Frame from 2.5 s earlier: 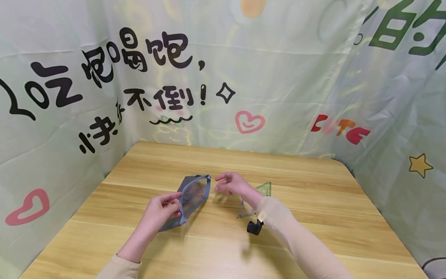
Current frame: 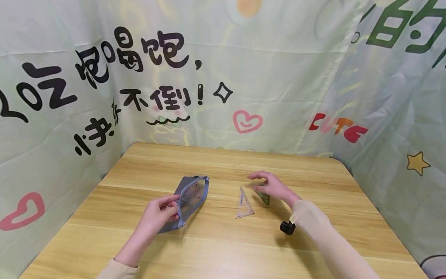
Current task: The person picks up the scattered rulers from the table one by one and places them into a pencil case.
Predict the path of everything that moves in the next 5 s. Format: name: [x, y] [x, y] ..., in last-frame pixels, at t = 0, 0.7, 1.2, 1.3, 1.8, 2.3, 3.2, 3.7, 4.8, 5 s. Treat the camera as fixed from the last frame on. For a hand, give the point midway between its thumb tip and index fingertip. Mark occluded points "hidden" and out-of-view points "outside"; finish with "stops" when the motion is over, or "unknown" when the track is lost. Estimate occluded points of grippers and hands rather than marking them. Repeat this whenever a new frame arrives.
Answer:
right hand: [255, 183] [263, 189] [267, 192] stops

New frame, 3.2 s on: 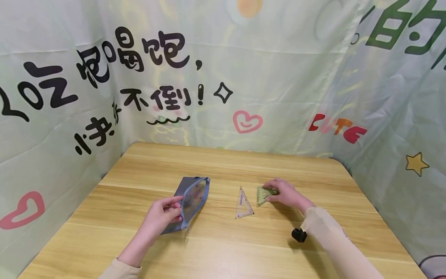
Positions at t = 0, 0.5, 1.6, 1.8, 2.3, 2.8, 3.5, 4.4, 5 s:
green triangle ruler: [263, 195] [262, 194] [260, 193] [260, 193] [259, 192] [258, 191] [253, 186] [240, 183] [232, 182]
right hand: [269, 194] [269, 193] [269, 191] [268, 191] [269, 190] [268, 188] [263, 182] [250, 180] [241, 180]

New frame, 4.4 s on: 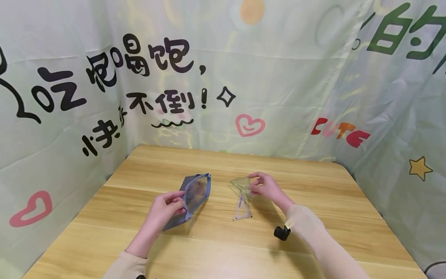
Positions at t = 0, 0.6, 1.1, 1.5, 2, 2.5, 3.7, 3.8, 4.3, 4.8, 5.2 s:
green triangle ruler: [242, 185] [234, 185] [228, 185] [225, 186] [224, 186] [219, 187] [205, 190] [205, 190] [202, 192] [199, 193] [198, 194]
right hand: [252, 183] [244, 182] [238, 183] [236, 183] [234, 184] [227, 184] [216, 185] [214, 185] [210, 186] [208, 187] [207, 188]

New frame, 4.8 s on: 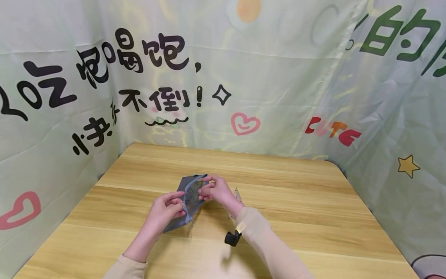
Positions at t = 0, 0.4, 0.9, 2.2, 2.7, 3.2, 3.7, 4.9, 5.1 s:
right hand: [204, 186] [203, 187] [204, 186] [208, 188] [215, 190] [221, 193] [228, 196] [239, 198] [239, 199]

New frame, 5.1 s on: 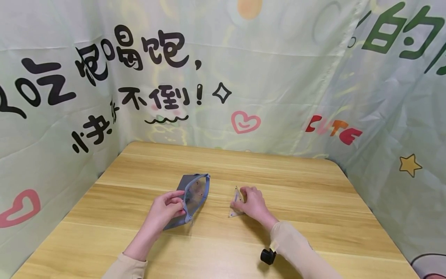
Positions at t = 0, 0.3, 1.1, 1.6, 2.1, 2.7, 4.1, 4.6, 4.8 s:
right hand: [239, 198] [239, 199] [238, 200] [239, 201] [241, 204] [242, 204] [247, 209] stops

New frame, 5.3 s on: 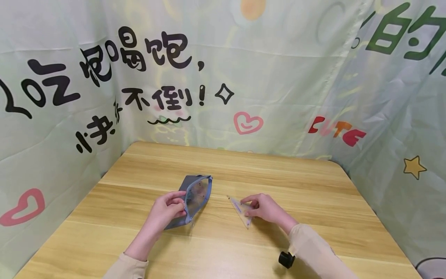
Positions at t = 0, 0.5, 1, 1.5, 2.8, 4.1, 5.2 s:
clear triangle ruler: [242, 211] [242, 214] [242, 217] [238, 211] [224, 201] [210, 198] [201, 195]
right hand: [247, 209] [247, 212] [249, 216] [248, 209] [235, 200] [220, 195] [212, 191]

